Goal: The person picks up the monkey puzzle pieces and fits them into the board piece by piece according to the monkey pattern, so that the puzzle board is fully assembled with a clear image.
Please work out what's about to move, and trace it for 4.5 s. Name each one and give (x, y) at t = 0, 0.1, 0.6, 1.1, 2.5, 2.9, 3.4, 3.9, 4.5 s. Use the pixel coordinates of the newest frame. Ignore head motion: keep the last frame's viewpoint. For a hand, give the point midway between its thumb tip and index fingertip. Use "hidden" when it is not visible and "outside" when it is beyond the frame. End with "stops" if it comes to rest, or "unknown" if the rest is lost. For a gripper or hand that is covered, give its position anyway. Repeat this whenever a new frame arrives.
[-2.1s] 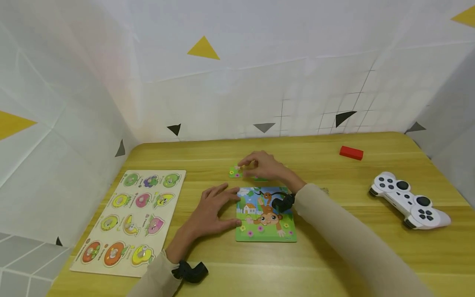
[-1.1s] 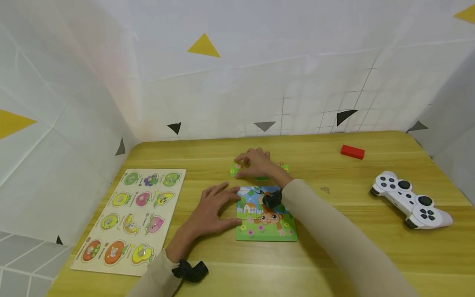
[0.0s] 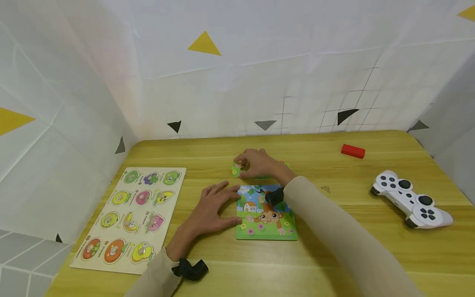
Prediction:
green puzzle piece with yellow flower: (237, 170) (238, 171) (240, 170) (247, 182) (247, 222) stops
right hand: (241, 169) (242, 169) (245, 168) (253, 181) (254, 227) (251, 225) (252, 232) (251, 232) (252, 228)

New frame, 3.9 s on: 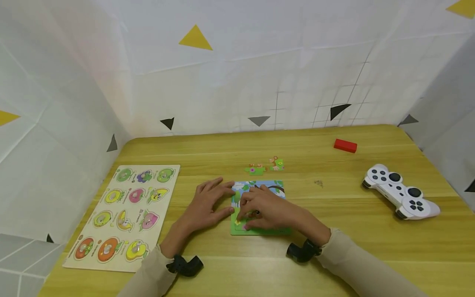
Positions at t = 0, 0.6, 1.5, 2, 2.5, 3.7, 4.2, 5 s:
right hand: (246, 228) (246, 224) (247, 224) (247, 226) (248, 226) (247, 224) (247, 224) (256, 193)

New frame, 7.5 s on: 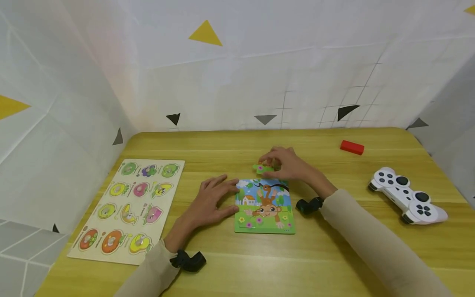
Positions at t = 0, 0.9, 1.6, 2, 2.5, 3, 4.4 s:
green puzzle piece with pink flower: (263, 167) (264, 210) (263, 217) stops
right hand: (266, 169) (268, 202) (265, 222) (265, 225) (265, 223) (265, 217) (286, 162)

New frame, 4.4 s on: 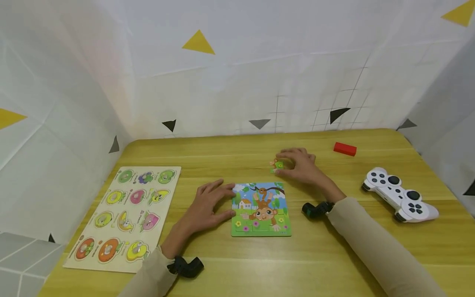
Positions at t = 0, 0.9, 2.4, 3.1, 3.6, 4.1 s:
green puzzle piece with monkey paw: (278, 165) (278, 166) (281, 175) (281, 211) (280, 217) (280, 220)
right hand: (281, 164) (281, 166) (285, 177) (284, 214) (282, 223) (279, 223)

